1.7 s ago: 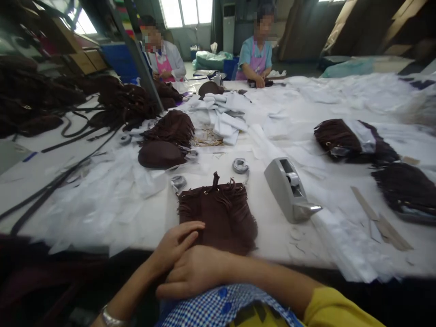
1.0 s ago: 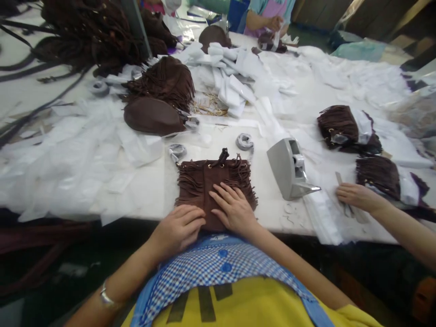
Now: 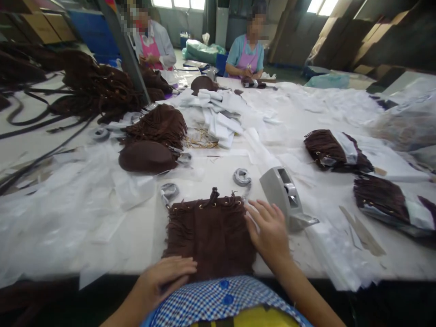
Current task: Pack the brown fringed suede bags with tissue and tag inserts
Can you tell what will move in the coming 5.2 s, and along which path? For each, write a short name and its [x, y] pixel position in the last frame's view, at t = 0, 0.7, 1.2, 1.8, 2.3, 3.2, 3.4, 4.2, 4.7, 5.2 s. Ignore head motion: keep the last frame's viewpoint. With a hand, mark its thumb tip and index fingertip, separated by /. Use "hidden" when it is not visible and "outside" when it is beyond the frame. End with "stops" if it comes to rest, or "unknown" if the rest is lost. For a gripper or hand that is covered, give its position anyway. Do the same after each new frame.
brown fringed suede bag: [210, 238] [204, 225] [204, 226] [202, 221] [201, 221] [206, 219] [208, 220] [213, 214] [206, 223] [203, 230]
right hand: [243, 216]/[238, 206] [201, 206]/[192, 198] [187, 221]/[184, 219] [197, 216]/[185, 212] [187, 211]/[191, 196] [186, 216]/[188, 223] [186, 215]/[186, 220] [187, 216]/[182, 220] [219, 191]/[224, 194] [215, 209]/[209, 206]

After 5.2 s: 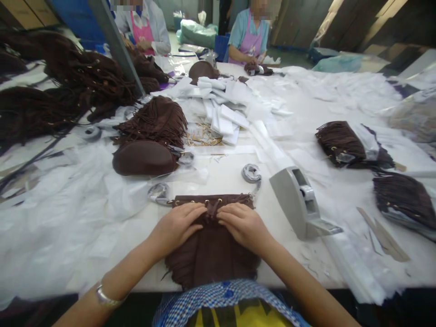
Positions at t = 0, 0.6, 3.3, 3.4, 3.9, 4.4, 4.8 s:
brown fringed suede bag: [213, 243] [217, 243] hidden [216, 221] [216, 230] [218, 227] [219, 245]
small white tissue piece: hidden hidden hidden hidden hidden [275, 136] [263, 171]
left hand: [198, 222]/[204, 211] [220, 201]/[211, 218] unknown
right hand: [224, 219]/[218, 215] [226, 157]/[224, 155] [262, 139]/[260, 133] [271, 133]/[268, 130] [267, 147]/[272, 150] [273, 131]/[277, 129] [265, 160]/[261, 156]

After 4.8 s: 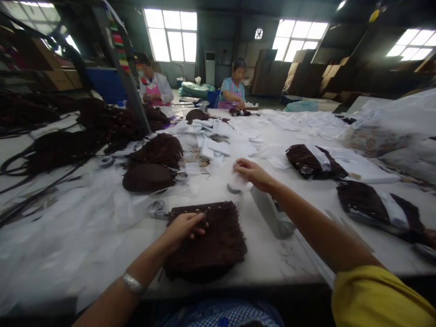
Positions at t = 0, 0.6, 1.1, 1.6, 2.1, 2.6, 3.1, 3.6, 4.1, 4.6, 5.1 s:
brown fringed suede bag: [206, 240] [205, 247] [206, 265] [209, 292] [209, 295] [207, 293] [205, 290] [204, 289] [203, 279] [202, 279] [206, 279]
small white tissue piece: [236, 178] [212, 235] [210, 253] [206, 282] [207, 282] [203, 281] [202, 269] [200, 276] [200, 275] [201, 275] [203, 273]
left hand: [206, 214]/[206, 222] [203, 221]/[206, 226] [212, 248]/[213, 255] [192, 276]/[189, 273] [204, 273]/[203, 268] [200, 276]/[198, 270] [199, 289]/[205, 276] [205, 282]/[198, 271] [204, 278]/[198, 270] [206, 278]/[198, 271] [208, 279]/[202, 270]
right hand: [235, 169]/[233, 168] [204, 223]/[205, 225] [212, 237]/[212, 246] [210, 266]/[209, 273] [221, 253]/[209, 270] [202, 278]/[208, 277] [202, 271]/[205, 277] [204, 269]/[199, 276] [293, 209]/[290, 210] [309, 221]/[303, 222] [261, 251]/[259, 257]

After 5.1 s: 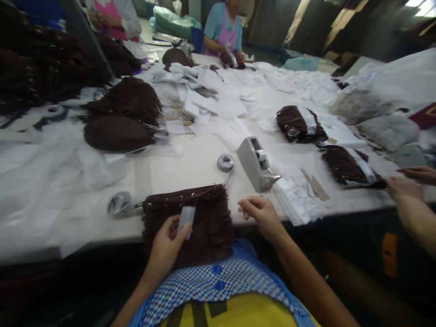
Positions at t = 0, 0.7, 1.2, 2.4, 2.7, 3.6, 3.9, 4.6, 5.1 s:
brown fringed suede bag: [189, 225] [186, 233] [185, 230] [187, 229] [186, 231] [183, 236] [183, 231] [188, 223] [184, 225]
small white tissue piece: [186, 221] [183, 224] [186, 221] [185, 220] [186, 221] [184, 224] [186, 222] [186, 201] [181, 200]
left hand: [190, 225]/[185, 219] [184, 226]/[186, 221] [188, 225]/[188, 219] [189, 224]/[186, 219] [189, 225]/[186, 219] [188, 233]/[185, 220] [189, 231]/[186, 218] [180, 208]/[181, 190] [138, 213]/[143, 199]
right hand: [240, 201]/[238, 206] [184, 217]/[196, 226] [193, 218]/[190, 205] [273, 186]/[272, 189] [222, 213]/[222, 218] [195, 222]/[206, 224] [184, 233]/[188, 205] [194, 217]/[188, 201] [199, 213]/[189, 211]

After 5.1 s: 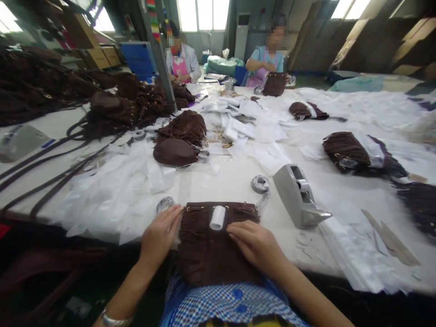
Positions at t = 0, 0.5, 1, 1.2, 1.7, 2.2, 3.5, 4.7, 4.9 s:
brown fringed suede bag: [218, 243] [218, 237] [221, 237] [220, 239] [222, 232] [225, 232] [227, 248] [227, 239] [228, 238]
coiled wrapped bag strap: [260, 184] [260, 184] [258, 184] [254, 182] [229, 201] hidden [259, 229] hidden hidden
small white tissue piece: [218, 218] [218, 218] [217, 233] [216, 234] hidden hidden [213, 264] [220, 226] [220, 225]
left hand: [182, 220]/[186, 209] [201, 201]/[207, 193] [228, 217]/[228, 211] [225, 225]/[229, 211] [226, 245]/[232, 234] [228, 231]/[225, 232] [233, 244]/[241, 243] [224, 215]/[226, 205] [224, 215]/[226, 205]
right hand: [234, 234]/[224, 231] [251, 204]/[246, 196] [261, 188]/[271, 179] [252, 185]/[263, 173] [237, 194]/[231, 185] [232, 224]/[229, 227] [235, 230]/[240, 234] [249, 209]/[250, 206] [264, 210]/[264, 211]

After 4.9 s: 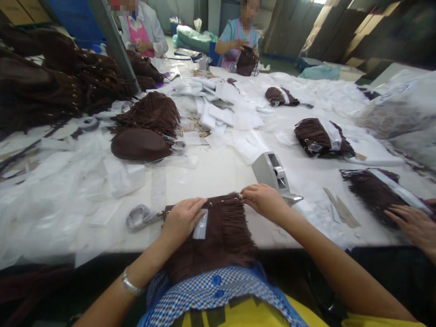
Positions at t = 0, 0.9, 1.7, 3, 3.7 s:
brown fringed suede bag: [210, 234] [206, 231] [208, 222] [205, 232] [204, 225]
coiled wrapped bag strap: [138, 216] [143, 207] hidden hidden hidden
small white tissue piece: [200, 224] [203, 239] [204, 234] [200, 204] [200, 197]
left hand: [204, 211]/[206, 201] [149, 204]/[139, 205] [188, 221]/[192, 211] [171, 216]/[169, 206] [171, 249]/[169, 245]
right hand: [245, 201]/[245, 201] [185, 222]/[184, 221] [188, 213]/[193, 213] [243, 239]/[235, 224] [243, 234]/[243, 233]

